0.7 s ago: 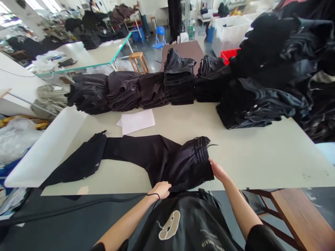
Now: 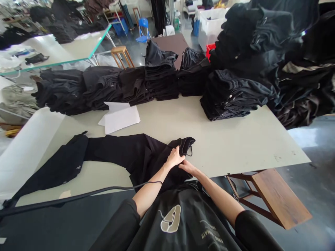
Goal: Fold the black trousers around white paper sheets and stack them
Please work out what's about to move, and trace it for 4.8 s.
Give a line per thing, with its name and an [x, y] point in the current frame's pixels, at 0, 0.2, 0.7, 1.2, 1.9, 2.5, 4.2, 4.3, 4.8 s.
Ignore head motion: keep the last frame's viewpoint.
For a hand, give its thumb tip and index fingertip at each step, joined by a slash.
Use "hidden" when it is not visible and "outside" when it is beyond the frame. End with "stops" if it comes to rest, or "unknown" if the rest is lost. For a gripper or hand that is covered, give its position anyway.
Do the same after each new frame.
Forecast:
black cargo trousers: [148, 158] [148, 158] [149, 158] [149, 158] [162, 160] [168, 154] [182, 161] [182, 159] [171, 155]
left hand: [182, 156]/[178, 146] [179, 155]/[179, 150] [170, 152]/[171, 153] [186, 159]/[186, 151] [140, 170]/[140, 169] [143, 148]/[140, 150] unknown
right hand: [179, 166]/[178, 163] [181, 157]/[181, 154] [183, 157]/[180, 155] [185, 156]/[184, 157] [213, 145]/[213, 145] [216, 142]/[216, 143] [235, 142]/[236, 146] [229, 139]/[231, 144] [224, 144]/[223, 145]

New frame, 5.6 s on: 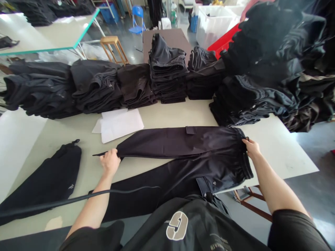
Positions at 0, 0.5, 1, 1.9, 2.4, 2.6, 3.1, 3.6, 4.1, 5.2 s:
black cargo trousers: [178, 160] [177, 165] [180, 166] [175, 168] [177, 168] [180, 168] [182, 168] [181, 168] [183, 167] [197, 181]
left hand: [117, 159]/[117, 154] [128, 169]/[129, 161] [111, 156]/[109, 157] [127, 162]/[122, 156] [157, 190]/[159, 183] [156, 186]/[157, 183] [168, 197]/[171, 191] [167, 204]/[171, 199] [166, 205]/[172, 199] [117, 200]/[123, 196]
right hand: [241, 141]/[241, 140] [232, 154]/[236, 148] [233, 157]/[238, 150] [234, 154]/[238, 151] [255, 151]/[252, 148] [257, 143]/[252, 143] [248, 161]/[246, 160] [242, 164]/[242, 162] [248, 169]/[249, 171] [294, 191]/[280, 186]

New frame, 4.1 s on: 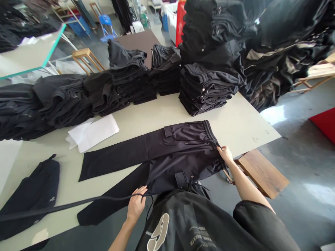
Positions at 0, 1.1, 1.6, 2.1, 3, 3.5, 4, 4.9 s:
black cargo trousers: [156, 159] [158, 167] [157, 152] [158, 150] [159, 158] [162, 159] [152, 162] [149, 162]
left hand: [142, 195]/[148, 190] [83, 198]/[90, 195] [116, 146]/[122, 143] [123, 146]/[126, 144] [126, 161]/[125, 161] [108, 191]/[110, 190] [83, 176]/[83, 176] [86, 184]/[91, 182]
right hand: [217, 148]/[220, 150] [243, 156]/[236, 155] [215, 134]/[216, 135] [214, 129]/[215, 130] [175, 138]/[174, 135] [174, 138]/[174, 135] [150, 147]/[149, 145] [163, 173]/[163, 166]

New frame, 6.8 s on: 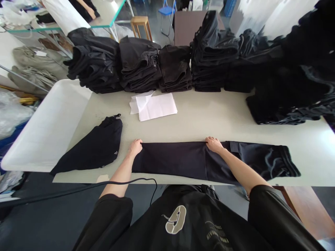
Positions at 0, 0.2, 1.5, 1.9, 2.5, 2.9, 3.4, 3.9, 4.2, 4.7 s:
black cargo trousers: [207, 161] [206, 162] [195, 158] [194, 157] [195, 155] [198, 155] [198, 154] [198, 155] [199, 155] [206, 157]
left hand: [140, 144]/[142, 142] [152, 151]/[151, 143] [185, 161]/[185, 161] [185, 160]/[185, 160] [185, 160]/[184, 160] [186, 160]/[184, 159] [187, 160]/[185, 158] [188, 159]/[185, 158] [189, 160]/[186, 158] [192, 162]/[190, 158]
right hand: [207, 143]/[206, 142] [206, 143]/[205, 142] [241, 141]/[239, 140] [267, 174]/[275, 167] [271, 166]/[275, 158] [273, 145]/[271, 146] [268, 140]/[264, 140] [266, 162]/[277, 158] [271, 160]/[276, 155] [267, 148]/[268, 141]

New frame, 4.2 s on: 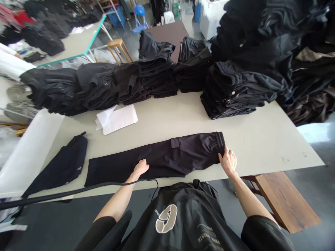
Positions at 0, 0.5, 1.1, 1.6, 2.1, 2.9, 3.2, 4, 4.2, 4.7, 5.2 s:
black cargo trousers: [161, 158] [156, 164] [137, 162] stops
white paper sheet: [106, 117] [106, 117] [106, 117] [105, 118] [98, 116] [102, 167] [115, 175] [147, 178] [149, 170] [149, 159] [152, 161]
left hand: [147, 165]/[146, 164] [149, 167]/[149, 163] [119, 150]/[121, 151] [101, 121]/[97, 121] [93, 121]/[97, 124] [76, 164]/[77, 169] [81, 165]/[89, 166] [115, 165]/[118, 171] [121, 161]/[125, 160] [132, 157]/[129, 152] [146, 169]/[148, 159]
right hand: [220, 153]/[226, 147] [209, 143]/[211, 135] [144, 157]/[148, 165] [144, 154]/[147, 165] [143, 153]/[146, 165] [89, 169]/[108, 167] [96, 168]/[115, 170] [156, 167]/[161, 168] [158, 154]/[162, 158] [160, 147]/[163, 151] [162, 149]/[164, 152]

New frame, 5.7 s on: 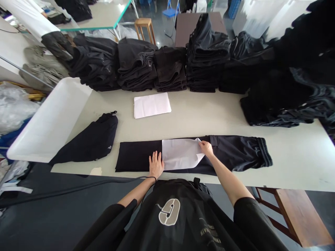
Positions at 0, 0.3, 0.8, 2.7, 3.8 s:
black cargo trousers: [195, 155] [195, 155] [195, 155] [207, 156] [208, 154]
left hand: [163, 160]/[163, 152] [190, 154]/[193, 147] [194, 155]/[197, 148] [179, 159]/[184, 155] [198, 141]/[199, 141]
right hand: [199, 142]/[200, 146] [199, 142]/[198, 146] [187, 151]/[185, 146] unknown

